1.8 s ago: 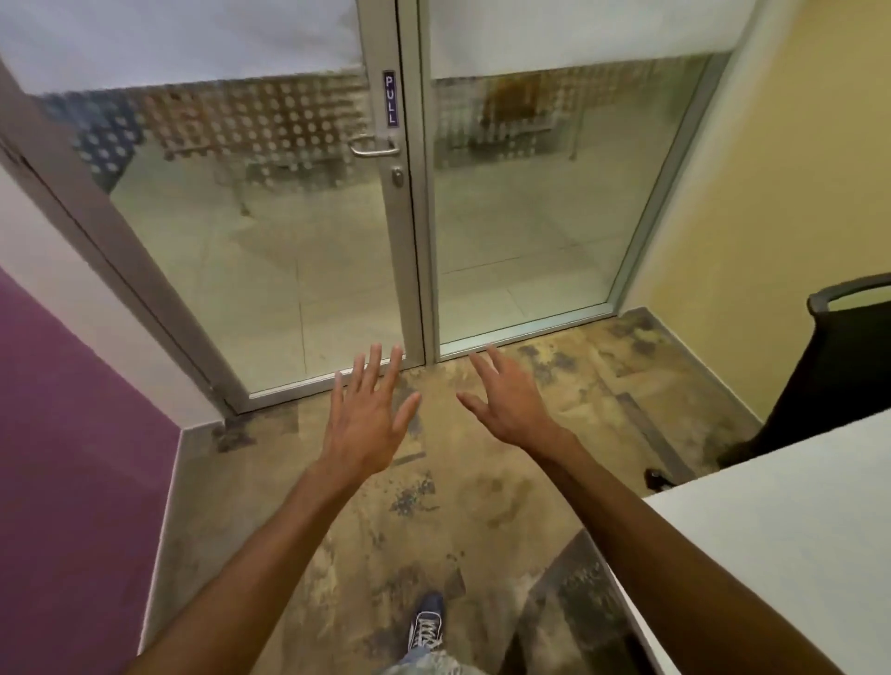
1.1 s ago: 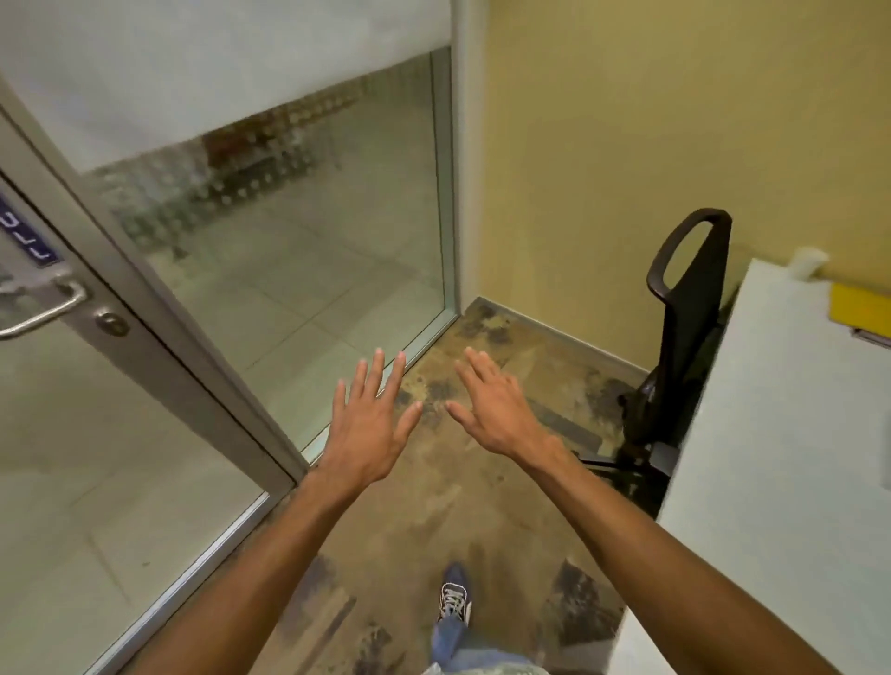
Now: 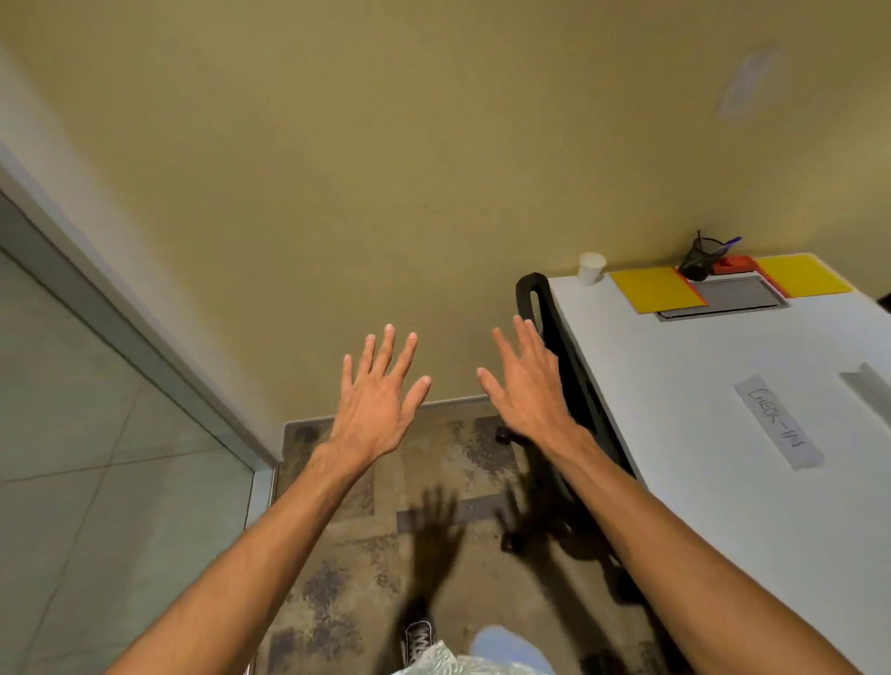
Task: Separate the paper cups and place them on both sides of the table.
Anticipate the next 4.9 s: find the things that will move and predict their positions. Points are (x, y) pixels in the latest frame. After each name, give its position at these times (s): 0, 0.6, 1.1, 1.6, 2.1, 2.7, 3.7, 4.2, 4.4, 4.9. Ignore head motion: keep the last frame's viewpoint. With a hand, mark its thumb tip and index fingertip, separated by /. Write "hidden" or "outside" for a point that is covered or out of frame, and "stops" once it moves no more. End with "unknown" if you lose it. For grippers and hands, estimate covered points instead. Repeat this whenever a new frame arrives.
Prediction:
white paper cup: (590, 270) (590, 270) (590, 270) (590, 270) (599, 271) (610, 272) (670, 369) (762, 479) (803, 511) (872, 509)
white paper cup: (593, 262) (593, 262) (593, 262) (593, 262) (601, 262) (612, 262) (688, 306) (736, 388) (770, 407) (830, 417)
left hand: (424, 378)/(409, 335) (528, 255)/(525, 221) (588, 242)/(588, 207) (594, 262)/(608, 230) (589, 262)/(616, 255) (600, 271)/(624, 258) (688, 311)/(721, 303) (753, 403)/(764, 383) (786, 427)/(796, 403) (852, 441)/(833, 409)
right hand: (483, 368)/(501, 328) (561, 273)/(591, 253) (598, 268)/(628, 253) (605, 278)/(629, 275) (596, 285)/(617, 285) (600, 278)/(628, 277) (643, 351)/(693, 355) (732, 454)/(793, 469) (766, 486)/(838, 506) (838, 490)/outside

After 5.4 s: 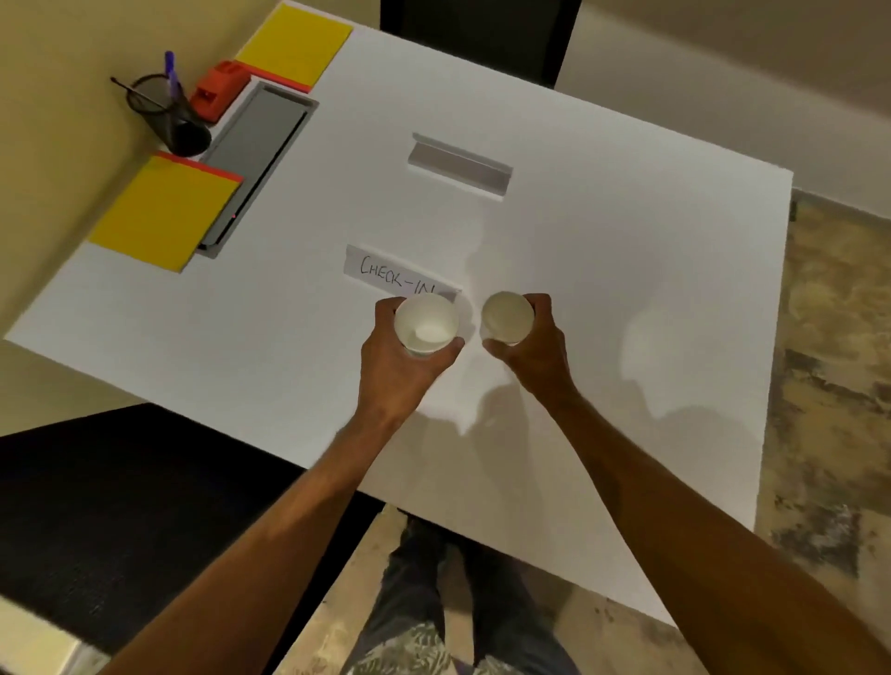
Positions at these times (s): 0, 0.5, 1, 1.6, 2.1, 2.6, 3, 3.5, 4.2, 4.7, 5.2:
white paper cup: (507, 320) (490, 303) stops
white paper cup: (426, 326) (437, 334) (443, 327) (574, 317) outside outside outside outside outside outside outside
left hand: (464, 341)/(411, 303) (476, 342)/(421, 312) (482, 337)/(427, 308) (602, 348)/(575, 291) outside/(875, 406) outside outside outside outside outside outside
right hand: (483, 342)/(519, 306) (469, 327)/(501, 292) (477, 338)/(516, 280) (552, 371)/(586, 306) (834, 485)/outside outside outside outside outside outside outside

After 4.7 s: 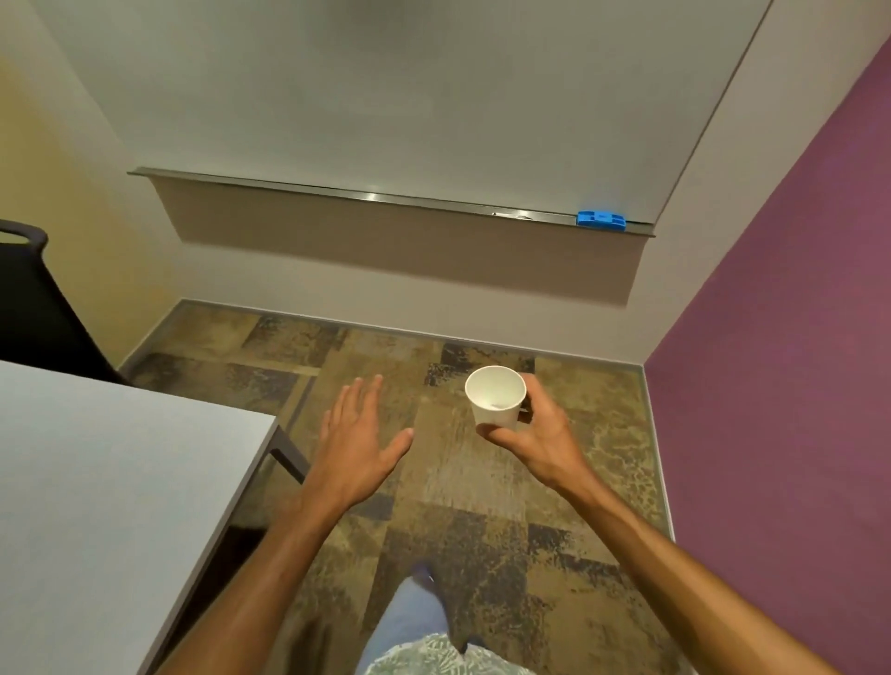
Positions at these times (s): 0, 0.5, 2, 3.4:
white paper cup: (496, 397) (444, 276) (177, 191) outside
left hand: (410, 426)/(373, 372) (399, 311)/(367, 280) (168, 221)/(131, 234) outside
right hand: (478, 427)/(500, 379) (433, 298)/(447, 267) (190, 210)/(165, 182) outside

